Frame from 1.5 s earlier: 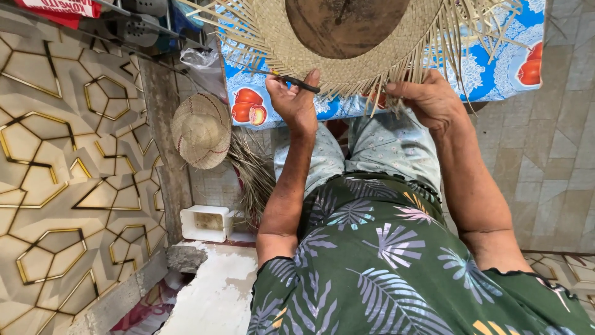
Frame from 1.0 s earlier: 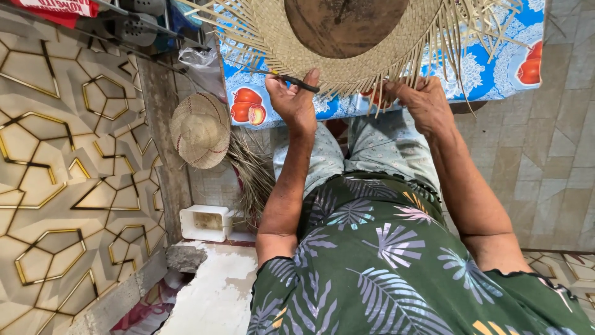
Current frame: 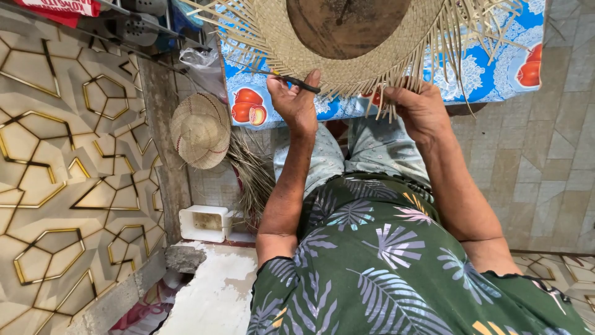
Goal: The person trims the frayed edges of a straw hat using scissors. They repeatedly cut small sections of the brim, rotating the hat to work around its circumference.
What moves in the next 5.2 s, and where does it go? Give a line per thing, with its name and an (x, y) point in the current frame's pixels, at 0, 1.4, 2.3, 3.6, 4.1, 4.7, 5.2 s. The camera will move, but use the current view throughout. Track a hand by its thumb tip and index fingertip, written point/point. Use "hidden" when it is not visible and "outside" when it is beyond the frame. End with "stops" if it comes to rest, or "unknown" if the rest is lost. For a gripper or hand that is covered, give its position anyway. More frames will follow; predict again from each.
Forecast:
straw hat with frayed brim: (348, 33) (348, 32) (342, 41) (342, 43) (343, 45) stops
black-handled scissors: (284, 78) (269, 76) (257, 101) (331, 92) (333, 97) (334, 104) (337, 111)
left hand: (317, 73)/(286, 70) (299, 70)/(264, 65) (284, 94)/(249, 89) (345, 103)/(317, 86) (348, 108)/(319, 91) (340, 119)/(321, 102) (340, 121)/(321, 106)
right hand: (380, 90)/(386, 86) (425, 60)/(439, 75) (445, 108)/(464, 84) (360, 101)/(361, 102) (346, 102)/(352, 97) (338, 99)/(345, 102) (340, 106)/(354, 100)

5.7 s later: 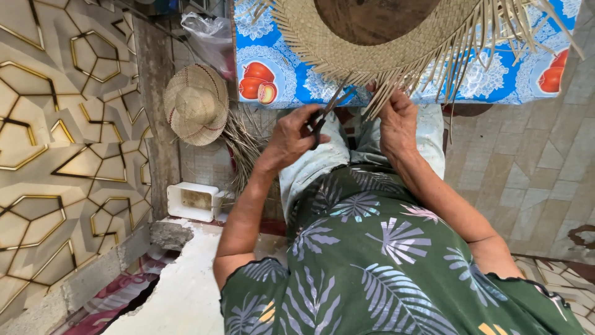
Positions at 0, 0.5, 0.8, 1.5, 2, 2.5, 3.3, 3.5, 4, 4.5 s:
black-handled scissors: (325, 112) (323, 117) (326, 111) (340, 99) (345, 95) (344, 94) (346, 96) (346, 96) (346, 97) (342, 99)
left hand: (331, 138)/(321, 108) (316, 143)/(316, 126) (317, 137)/(317, 124) (335, 125)/(327, 113) (337, 119)/(331, 104) (337, 117)/(329, 104) (334, 117)/(327, 105) (339, 116)/(329, 106) (339, 109)/(327, 105) (334, 112)/(325, 110)
right hand: (374, 88)/(371, 89) (376, 91)/(364, 98) (367, 90)/(360, 97) (365, 93)/(359, 100) (367, 94)/(361, 102) (367, 91)/(358, 108) (369, 93)/(360, 109) (368, 92)/(360, 106) (369, 90)/(363, 106) (370, 94)/(364, 109)

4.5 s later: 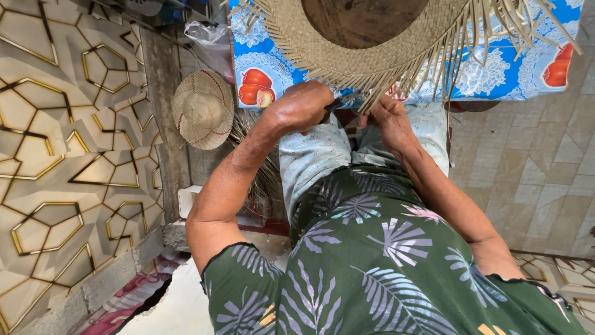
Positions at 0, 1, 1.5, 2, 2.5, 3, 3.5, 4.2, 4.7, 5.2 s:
black-handled scissors: (337, 103) (293, 117) (338, 105) (328, 108) (339, 109) (344, 100) (351, 103) (369, 113) (361, 110) (348, 100)
left hand: (330, 116)/(322, 114) (309, 134)/(303, 117) (365, 107)/(337, 87) (351, 107)/(325, 96) (360, 106)/(334, 90) (367, 102)/(341, 85) (367, 104)/(343, 88) (378, 114)/(360, 98) (380, 114)/(358, 98) (370, 109)/(348, 91)
right hand: (365, 98)/(360, 113) outside (410, 100)/(402, 89) (450, 59)/(453, 70) (389, 95)/(389, 94) (385, 88)/(387, 88) (391, 88)/(399, 80) (409, 79)/(406, 90) (388, 87)/(401, 88) (401, 80)/(408, 83)

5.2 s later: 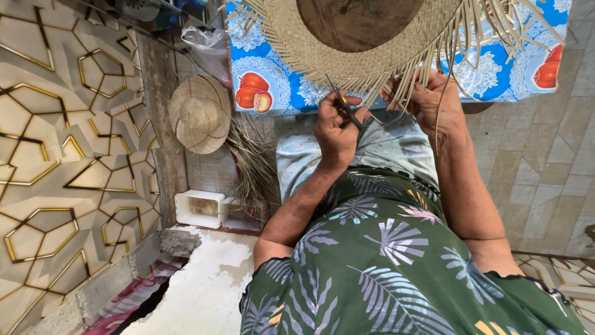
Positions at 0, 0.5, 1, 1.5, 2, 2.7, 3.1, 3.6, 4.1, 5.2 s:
black-handled scissors: (343, 101) (359, 112) (356, 108) (353, 104) (361, 107) (360, 110) (333, 115) (327, 120) (336, 112) (350, 104)
left hand: (365, 110)/(343, 93) (375, 117)/(356, 101) (375, 116)/(357, 98) (373, 116)/(357, 98) (376, 119)/(360, 100) (370, 125)/(355, 104) (336, 140)/(330, 115) (324, 147)/(317, 138) (336, 138)/(321, 135) (342, 123)/(332, 113)
right hand: (395, 81)/(401, 84) (388, 89)/(397, 86) (388, 90)/(393, 91) (393, 98)/(391, 90) (370, 94)/(380, 89) (368, 88)/(372, 97) (380, 89)/(374, 99) (378, 88)/(369, 97) (382, 89)/(374, 99) (380, 92)/(373, 103)

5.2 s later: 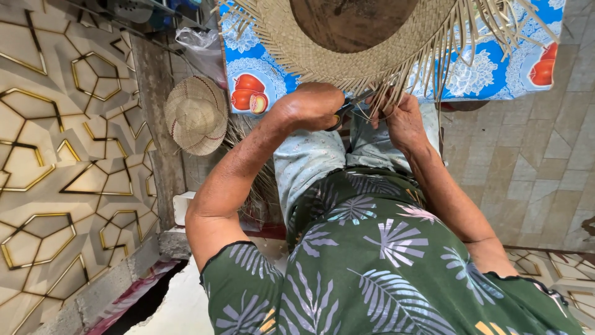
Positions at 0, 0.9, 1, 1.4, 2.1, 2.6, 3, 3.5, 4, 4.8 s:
straw hat with frayed brim: (353, 29) (355, 27) (356, 27) (355, 27) (357, 22) (357, 22) (358, 16) (363, 18) (364, 21) (365, 25)
black-handled scissors: (347, 107) (350, 103) (349, 104) (346, 105) (278, 144) (239, 106) (257, 64) (260, 45) (227, 39) (284, 74)
left hand: (340, 125)/(329, 116) (337, 118)/(329, 117) (336, 118)/(330, 116) (335, 117)/(327, 121) (290, 154)/(291, 142) (268, 108)/(257, 90) (284, 64)/(264, 51) (294, 51)/(261, 35) (259, 42)/(223, 30) (285, 68)/(301, 61)
right hand: (377, 94)/(370, 105) (377, 94)/(380, 113) (377, 94)/(381, 113) (376, 96)/(381, 112) outside outside outside outside unknown

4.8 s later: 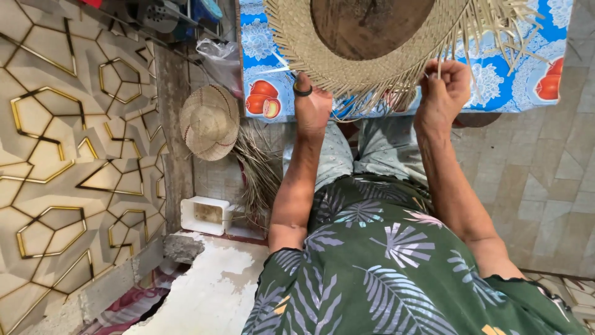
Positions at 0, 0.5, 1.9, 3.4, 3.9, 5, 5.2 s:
black-handled scissors: (296, 79) (304, 89) (340, 128) stops
left hand: (297, 73)/(312, 68) (303, 73)/(330, 60) (369, 125)/(342, 114) (366, 130)/(339, 115) stops
right hand: (429, 77)/(438, 68) (390, 103)/(386, 104) (428, 106)/(421, 101) (381, 107)/(377, 91) (377, 97)/(377, 93) (371, 105)/(371, 111) (371, 106)/(372, 108)

